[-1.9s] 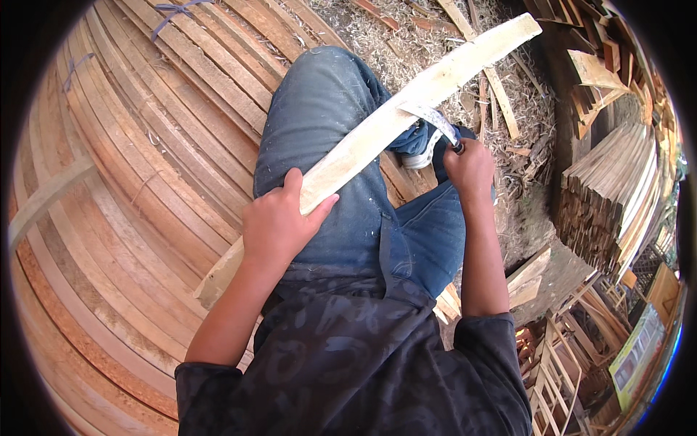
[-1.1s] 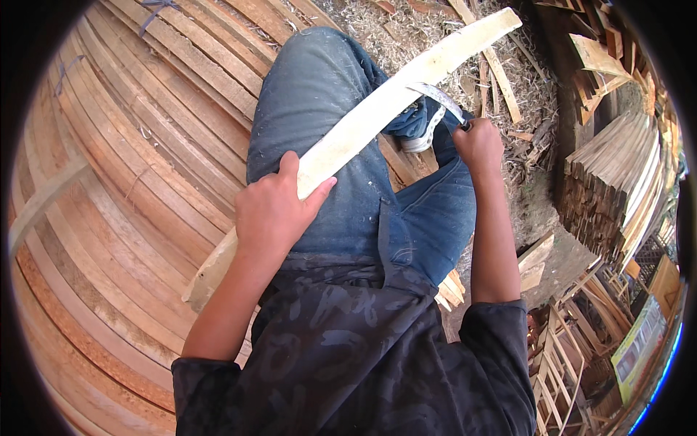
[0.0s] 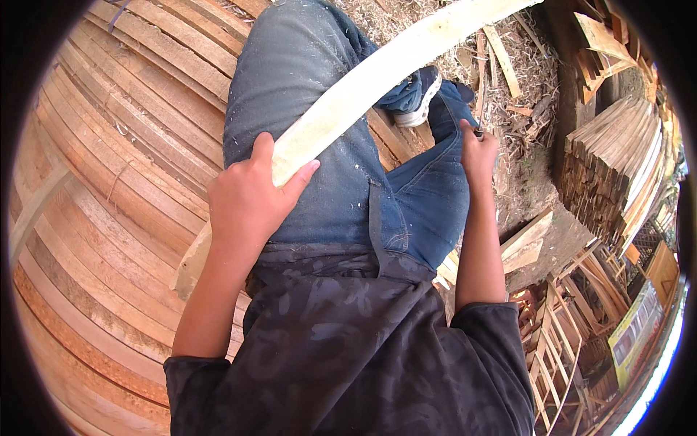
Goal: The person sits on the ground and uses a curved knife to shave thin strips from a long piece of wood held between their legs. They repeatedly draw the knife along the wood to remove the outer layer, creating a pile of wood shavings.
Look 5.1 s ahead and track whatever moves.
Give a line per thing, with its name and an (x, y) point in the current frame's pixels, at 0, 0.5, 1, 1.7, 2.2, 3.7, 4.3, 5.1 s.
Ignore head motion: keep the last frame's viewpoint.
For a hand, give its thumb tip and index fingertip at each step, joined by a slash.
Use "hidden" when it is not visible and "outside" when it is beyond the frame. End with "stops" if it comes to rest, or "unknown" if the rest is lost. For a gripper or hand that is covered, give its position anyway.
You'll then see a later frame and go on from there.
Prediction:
long pale wooden slat: (335, 113) (321, 123) (315, 122) (314, 124) (309, 126) (313, 120) (310, 121) (302, 123)
curved knife with dark handle: (475, 129) (372, 128) (365, 128) (439, 98) (377, 109) (424, 76) (406, 72) (363, 106)
left hand: (312, 164)/(265, 160) (303, 181)/(259, 170) (301, 177)/(261, 168) (304, 171)/(266, 164) (304, 167)/(269, 160) (303, 162)/(273, 154) stops
right hand: (463, 122)/(466, 144) (384, 146)/(395, 149) (383, 137)/(389, 132) (437, 121)/(443, 130) (393, 125)/(398, 117) (430, 106)/(436, 109) (407, 112)/(414, 111) (374, 125)/(381, 126)

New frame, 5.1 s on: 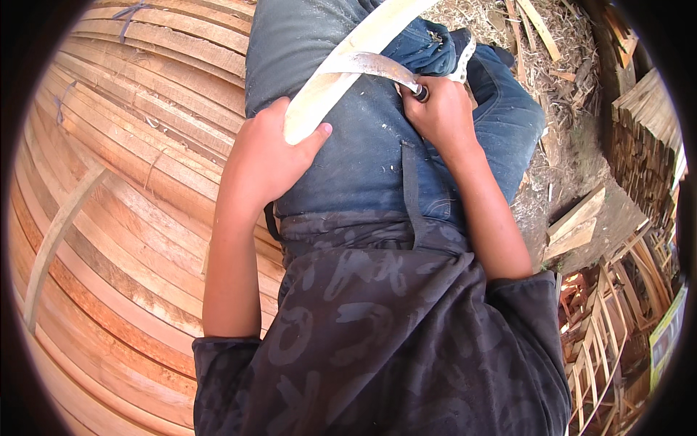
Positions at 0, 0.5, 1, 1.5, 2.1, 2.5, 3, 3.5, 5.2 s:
long pale wooden slat: (323, 89) (323, 86) (324, 86) (321, 89) (324, 87) (321, 86) (312, 84) (322, 77) (312, 77)
curved knife with dark handle: (390, 69) (431, 33) (440, 24) (404, 56) (414, 48) (386, 84) (389, 57) (452, 23) (386, 43)
right hand: (403, 86)/(413, 88) (440, 59)/(447, 58) (450, 51)/(457, 47) (422, 70)/(427, 68) (430, 68)/(435, 62) (408, 86)/(412, 85) (407, 78)/(413, 76) (461, 56)/(465, 54) (408, 55)/(414, 48)

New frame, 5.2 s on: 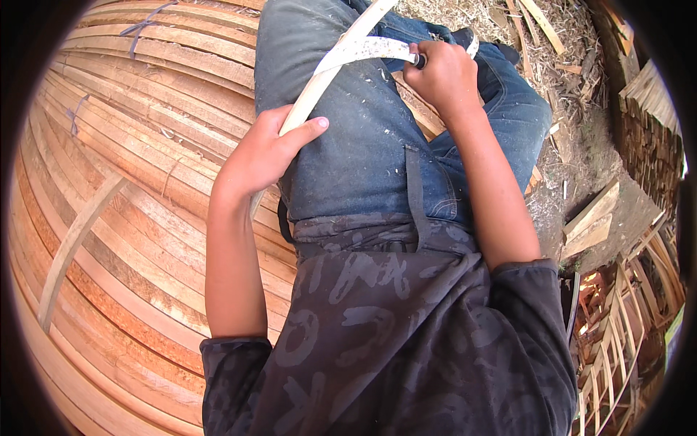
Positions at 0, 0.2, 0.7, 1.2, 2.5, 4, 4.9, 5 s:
long pale wooden slat: (317, 85) (322, 81) (321, 83) (332, 80) (329, 73) (352, 33) (378, 44) (368, 43)
curved knife with dark handle: (389, 48) (427, 10) (438, 10) (416, 26) (410, 21) (446, 49) (403, 65) (398, 60)
left hand: (327, 121)/(315, 136) (331, 119)/(318, 137) (330, 119)/(316, 140) (337, 121)/(315, 132) (332, 111)/(312, 133) (322, 124)/(300, 126) (295, 113)/(293, 130) (290, 112)/(291, 129)
right hand: (410, 59)/(417, 52) (441, 41)/(447, 39) (448, 38)/(453, 39) (443, 53)/(451, 53) (431, 48)/(436, 43) (440, 75)/(452, 75) (411, 83)/(433, 96) (408, 78)/(435, 89)

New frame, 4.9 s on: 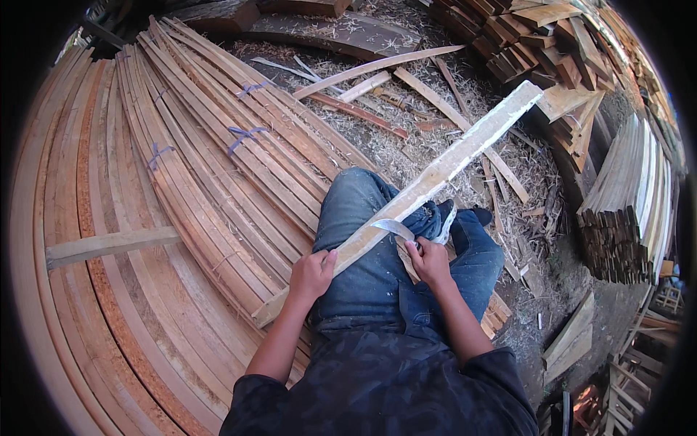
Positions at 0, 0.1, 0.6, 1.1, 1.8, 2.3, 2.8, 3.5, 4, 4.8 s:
long pale wooden slat: (390, 216) (384, 215) (380, 218) stops
curved knife with dark handle: (402, 231) (399, 228) (406, 223) (429, 206) (418, 219) (417, 218) (422, 212) (418, 213) (403, 235) (412, 220)
right hand: (405, 243)/(418, 252) (404, 239)/(420, 247) (410, 231)/(433, 239) (435, 217)/(457, 227) (407, 250)/(412, 257) (406, 253)/(413, 257) (412, 242)/(420, 243) (420, 236)/(426, 237) (419, 251)/(415, 268) (426, 238)/(421, 254)

